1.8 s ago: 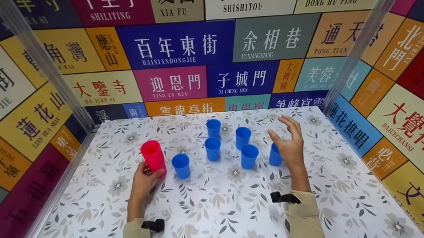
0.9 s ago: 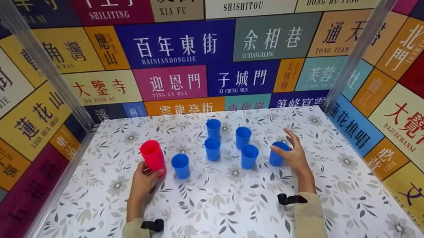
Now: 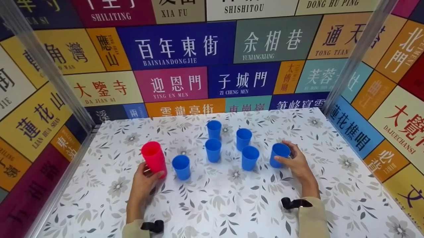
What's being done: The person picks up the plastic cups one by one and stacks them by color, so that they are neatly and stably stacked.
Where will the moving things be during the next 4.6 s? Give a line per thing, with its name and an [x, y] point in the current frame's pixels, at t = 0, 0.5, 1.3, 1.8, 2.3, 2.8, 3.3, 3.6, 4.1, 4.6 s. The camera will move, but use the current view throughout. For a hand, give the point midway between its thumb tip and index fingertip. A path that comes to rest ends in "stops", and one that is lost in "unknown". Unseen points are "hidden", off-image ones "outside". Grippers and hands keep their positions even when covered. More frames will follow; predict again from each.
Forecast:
blue plastic cup: [182, 167] [182, 167] [182, 167] [182, 167] [182, 167] [181, 166] [181, 166] [181, 167] [186, 165] [197, 165]
left hand: [162, 162] [156, 157] [155, 147] [177, 151] [184, 154] [186, 157] [187, 158] [187, 158] [191, 157] [203, 155]

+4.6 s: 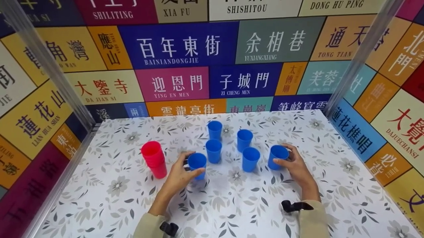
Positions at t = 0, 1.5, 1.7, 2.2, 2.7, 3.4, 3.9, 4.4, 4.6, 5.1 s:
blue plastic cup: [197, 165] [239, 143] [250, 141] [272, 138] [275, 137] [279, 147] [277, 153] stops
left hand: [203, 156] [247, 135] [258, 132] [279, 127] [283, 126] [285, 138] [277, 129] [263, 130] [260, 135] [256, 145]

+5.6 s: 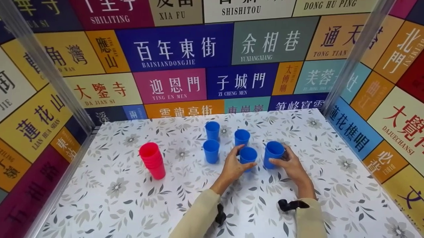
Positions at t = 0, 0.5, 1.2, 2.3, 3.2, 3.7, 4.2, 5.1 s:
blue plastic cup: [248, 159] [251, 157] [264, 142] [276, 140] [275, 149] stops
left hand: [254, 150] [257, 147] [270, 134] [281, 131] [280, 135] [265, 134] [248, 136] [216, 137]

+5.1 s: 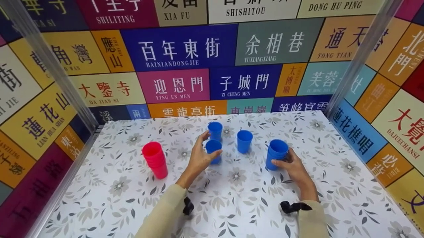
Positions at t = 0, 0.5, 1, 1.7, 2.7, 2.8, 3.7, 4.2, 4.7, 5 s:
blue plastic cup: [214, 151] [214, 151] [213, 151] [220, 147] [253, 134] [256, 132] [273, 131] [279, 134] [280, 139] [279, 147]
left hand: [219, 137] [217, 140] [218, 142] [226, 139] [260, 127] [262, 125] [279, 123] [285, 126] [285, 132] [285, 131]

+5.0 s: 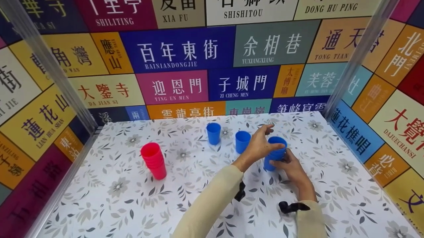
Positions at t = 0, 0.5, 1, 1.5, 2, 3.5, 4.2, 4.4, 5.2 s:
blue plastic cup: [242, 141] [242, 141] [242, 141] [242, 141] [243, 142] [245, 142] [250, 142] [250, 143] [258, 131]
left hand: [282, 131] [265, 125] [247, 126] [245, 134] [246, 136] [248, 137] [253, 136] [254, 136] [262, 124]

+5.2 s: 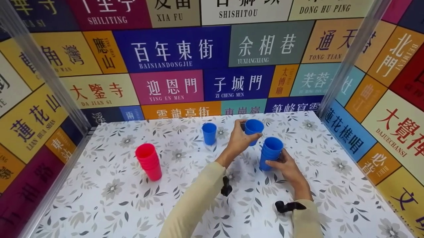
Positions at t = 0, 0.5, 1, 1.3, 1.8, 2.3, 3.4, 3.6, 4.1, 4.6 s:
blue plastic cup: [253, 131] [266, 124] [274, 130] [276, 134] [275, 142] stops
left hand: [258, 124] [270, 118] [278, 122] [280, 128] [279, 136] [262, 127] [211, 122] [212, 124] stops

